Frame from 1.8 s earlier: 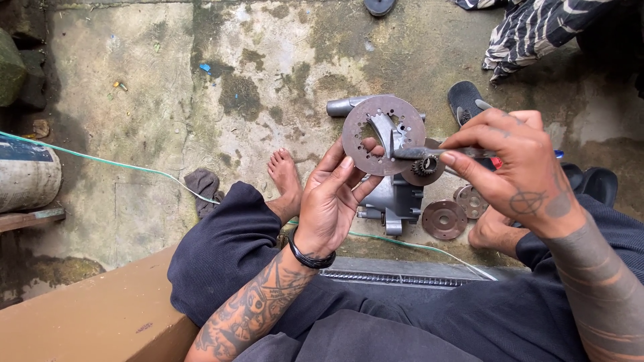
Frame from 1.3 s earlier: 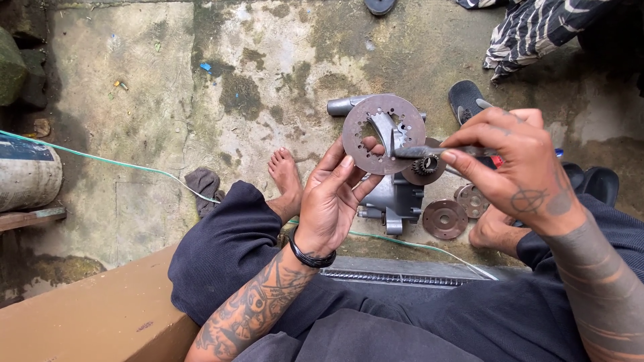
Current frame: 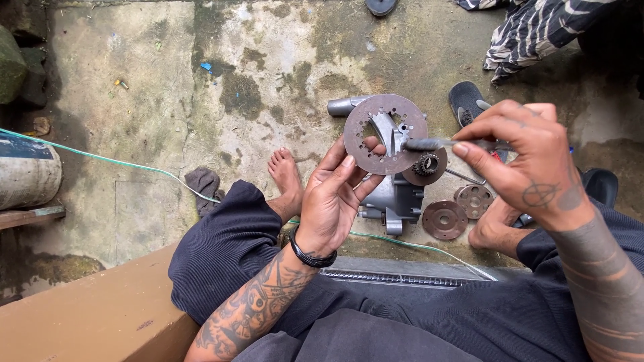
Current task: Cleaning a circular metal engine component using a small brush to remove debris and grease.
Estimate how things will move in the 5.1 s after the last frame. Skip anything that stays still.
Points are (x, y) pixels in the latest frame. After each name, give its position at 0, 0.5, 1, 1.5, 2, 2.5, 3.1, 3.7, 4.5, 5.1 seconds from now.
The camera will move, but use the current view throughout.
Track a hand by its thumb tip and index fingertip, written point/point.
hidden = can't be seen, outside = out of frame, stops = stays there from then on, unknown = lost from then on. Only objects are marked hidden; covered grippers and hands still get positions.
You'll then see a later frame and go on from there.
small toothbrush with blue end: (484, 146) (480, 150) (476, 153) (477, 152) (482, 149) (488, 146) (469, 160) (477, 152) (477, 157) (475, 159)
right hand: (459, 152)/(459, 143) (452, 158)/(452, 148) (449, 160)/(450, 150) (449, 160)/(449, 150) (455, 156)/(454, 146) (460, 153)/(460, 142) (440, 170)/(439, 161) (447, 161)/(448, 151) (444, 166)/(445, 156) (448, 170)/(445, 162)

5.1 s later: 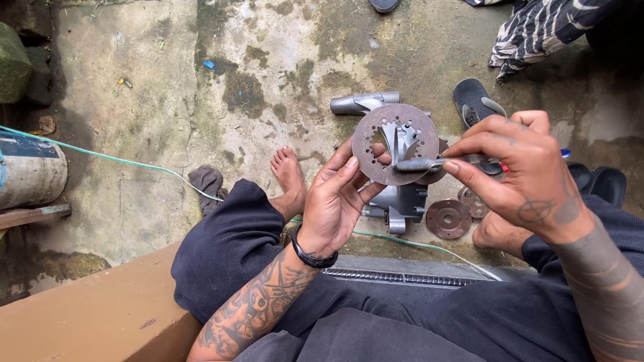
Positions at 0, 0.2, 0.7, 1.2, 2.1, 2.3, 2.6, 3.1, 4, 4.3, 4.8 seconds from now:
rusty metal clutch plate ring: (395, 144) (395, 146) (397, 152) (397, 157) (398, 160) (400, 160) (399, 161) (402, 164) (403, 167) stops
small toothbrush with blue end: (477, 159) (502, 138) (506, 138) (504, 144) (505, 143) (492, 156) (505, 143) (500, 144) (498, 145) (506, 138) (502, 140)
left hand: (353, 162)/(365, 134) (352, 164)/(363, 136) (352, 164)/(366, 137) (351, 164)/(367, 138) (351, 163)/(368, 139) (353, 163)/(371, 138) (353, 163)/(369, 139) (356, 164)/(374, 141) stops
right hand: (449, 170)/(446, 162) (471, 145)/(473, 132) (476, 144)/(478, 133) (471, 152)/(472, 141) (474, 149)/(475, 140) (456, 167)/(458, 158) (473, 150)/(474, 141) (464, 152)/(468, 143) (464, 151)/(465, 143) (472, 144)/(474, 135) (468, 147)/(472, 138)

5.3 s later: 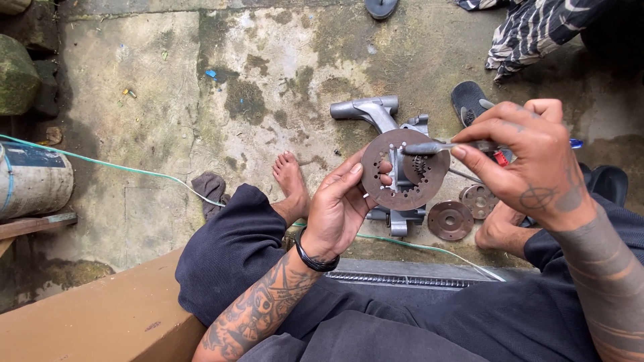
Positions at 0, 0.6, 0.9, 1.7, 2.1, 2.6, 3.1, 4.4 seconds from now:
rusty metal clutch plate ring: (402, 170) (405, 170) (408, 171) (412, 174) (413, 175) (414, 176) (414, 177) (406, 152)
small toothbrush with blue end: (487, 146) (493, 139) (486, 147) (486, 147) (486, 147) (479, 150) (479, 141) (456, 169)
left hand: (358, 169)/(374, 147) (359, 172)/(376, 147) (362, 173)/(379, 148) (366, 175)/(383, 150) (371, 176)/(390, 151) (371, 179)/(390, 152) (373, 183)/(389, 153) (373, 179)/(377, 142)
right hand: (454, 152)/(457, 145) (458, 143)/(462, 135) (453, 154)/(455, 144) (453, 154)/(456, 146) (454, 153)/(455, 144) (449, 155)/(450, 146) (448, 147)/(449, 138) (425, 176)/(424, 167)

